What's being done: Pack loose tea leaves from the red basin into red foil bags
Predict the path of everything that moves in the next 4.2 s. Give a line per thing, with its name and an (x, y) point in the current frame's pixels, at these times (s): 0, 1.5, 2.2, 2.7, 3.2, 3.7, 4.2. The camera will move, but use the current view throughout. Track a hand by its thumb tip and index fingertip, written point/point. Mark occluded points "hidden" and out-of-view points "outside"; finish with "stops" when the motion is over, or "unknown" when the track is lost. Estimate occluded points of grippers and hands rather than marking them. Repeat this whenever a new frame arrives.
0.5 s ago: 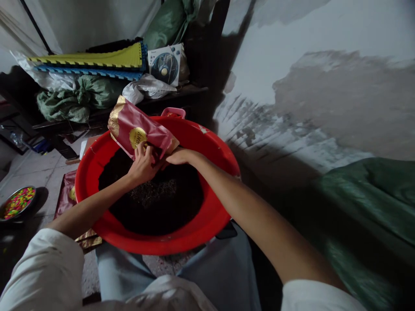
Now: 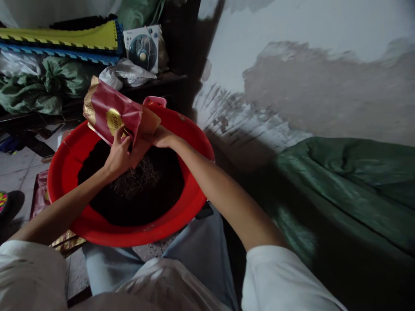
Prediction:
red foil bag with gold label: (118, 118) (118, 118) (130, 129) (130, 132) (134, 137) (136, 140) (138, 143)
left hand: (137, 147)/(136, 141) (109, 134)/(103, 117) (115, 149)/(120, 132) (118, 153)/(122, 137) (116, 162)/(127, 144) unknown
right hand: (141, 136)/(143, 137) (145, 172)/(147, 152) unknown

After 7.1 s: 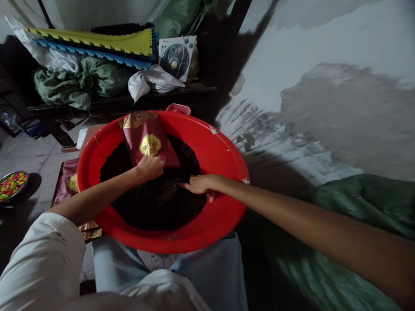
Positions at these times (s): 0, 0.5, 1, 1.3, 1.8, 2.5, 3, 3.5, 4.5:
red foil bag with gold label: (148, 141) (145, 142) (147, 140) (140, 142) (129, 140) (145, 153) (147, 153) (149, 149) (167, 135)
left hand: (162, 168)/(162, 163) (159, 167)/(157, 168) (160, 168)/(161, 171) (158, 162)/(156, 166) (158, 152)/(159, 157) (153, 142)/(150, 146) (152, 141)/(150, 146) (148, 134)/(149, 136) (143, 119)/(142, 122)
right hand: (178, 188)/(190, 182) (162, 190)/(172, 188) (161, 174)/(163, 175) (156, 165)/(158, 162) (152, 152)/(154, 149) unknown

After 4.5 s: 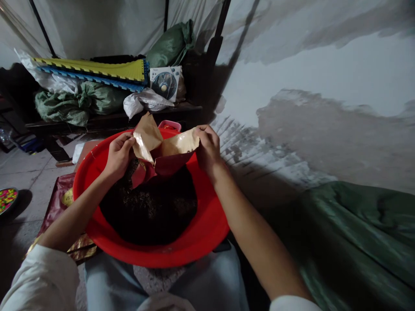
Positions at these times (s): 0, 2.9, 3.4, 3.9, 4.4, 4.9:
left hand: (138, 137)/(137, 139) (161, 162)/(157, 142) (143, 152)/(139, 157) (143, 155)/(138, 159) (145, 157)/(141, 139) (133, 153)/(141, 141)
right hand: (197, 128)/(193, 132) (161, 149)/(151, 138) (165, 151)/(163, 131) (168, 152)/(158, 138) unknown

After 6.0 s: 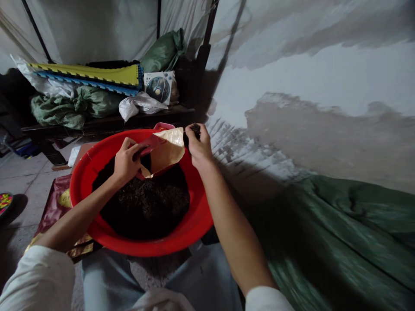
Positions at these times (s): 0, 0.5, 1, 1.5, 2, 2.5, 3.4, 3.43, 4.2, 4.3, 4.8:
red foil bag with gold label: (161, 151) (156, 154) (154, 154) (154, 153) (153, 151) (150, 146) (149, 148) (149, 148) (153, 147) (153, 147) (150, 154)
handful of dark tea leaves: (193, 132) (171, 134) (168, 142) hidden hidden hidden hidden hidden hidden hidden hidden
handful of dark tea leaves: hidden hidden hidden hidden hidden hidden hidden hidden (142, 160) (147, 153) (154, 155)
left hand: (137, 156)/(148, 147) (137, 156)/(145, 143) (136, 156)/(142, 143) (135, 158)/(141, 142) (132, 154)/(138, 140) (126, 146)/(127, 137) (126, 149)/(128, 139) (126, 149)/(128, 139) (129, 152)/(132, 141) (129, 152)/(133, 142) (132, 153)/(136, 143)
right hand: (187, 128)/(188, 127) (164, 133)/(164, 127) (161, 137)/(159, 133) (160, 141)/(157, 127) (166, 148)/(153, 124) (134, 192)/(132, 187) (126, 211)/(119, 212) (126, 209)/(118, 210) (139, 171)/(131, 164) (143, 163)/(136, 156) (150, 154)/(146, 146)

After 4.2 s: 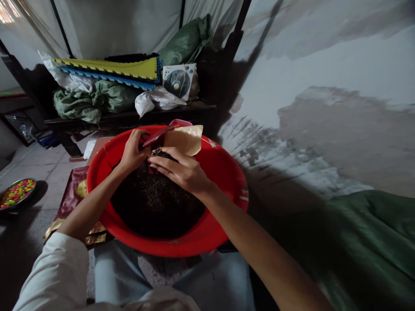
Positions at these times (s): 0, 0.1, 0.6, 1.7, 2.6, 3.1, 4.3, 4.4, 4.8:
red foil bag with gold label: (171, 143) (171, 143) (167, 150) (169, 152) (173, 153) (173, 170) (177, 138) (173, 134) (166, 148)
handful of dark tea leaves: (161, 155) (166, 149) (172, 152) hidden hidden hidden hidden hidden hidden
left hand: (145, 147)/(150, 136) (145, 147)/(150, 136) (148, 148)/(153, 138) (151, 148)/(153, 137) (150, 146)/(152, 136) (156, 153)/(159, 149) (152, 143)/(147, 143) (145, 133)/(140, 139) (144, 132)/(142, 129)
right hand: (157, 167)/(149, 160) (161, 159)/(155, 152) (168, 151)/(164, 142) (180, 149)/(164, 143) (202, 134)/(197, 120) unknown

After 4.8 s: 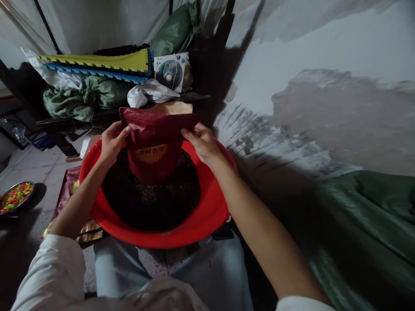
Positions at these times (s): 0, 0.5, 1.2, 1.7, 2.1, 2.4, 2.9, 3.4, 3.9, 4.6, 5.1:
red foil bag with gold label: (156, 143) (156, 144) (153, 144) (154, 141) (157, 140) (157, 142) (154, 146) (151, 152) (150, 155) (156, 151) (162, 145)
left hand: (132, 127)/(130, 125) (129, 125)/(129, 125) (121, 122)/(121, 125) (125, 123)/(122, 129) (129, 123)/(128, 124) (130, 124)/(129, 120) (133, 128)/(130, 126) (146, 126)/(148, 124) (141, 131)/(146, 127) (138, 131)/(139, 127) (142, 128)/(134, 123)
right hand: (180, 131)/(178, 127) (187, 123)/(185, 123) (185, 114)/(185, 117) (187, 115)/(182, 118) (190, 116)/(185, 120) (186, 119)/(180, 115) (168, 126)/(169, 124) (157, 121)/(154, 121) (156, 128)/(155, 124) (172, 128)/(175, 129) outside

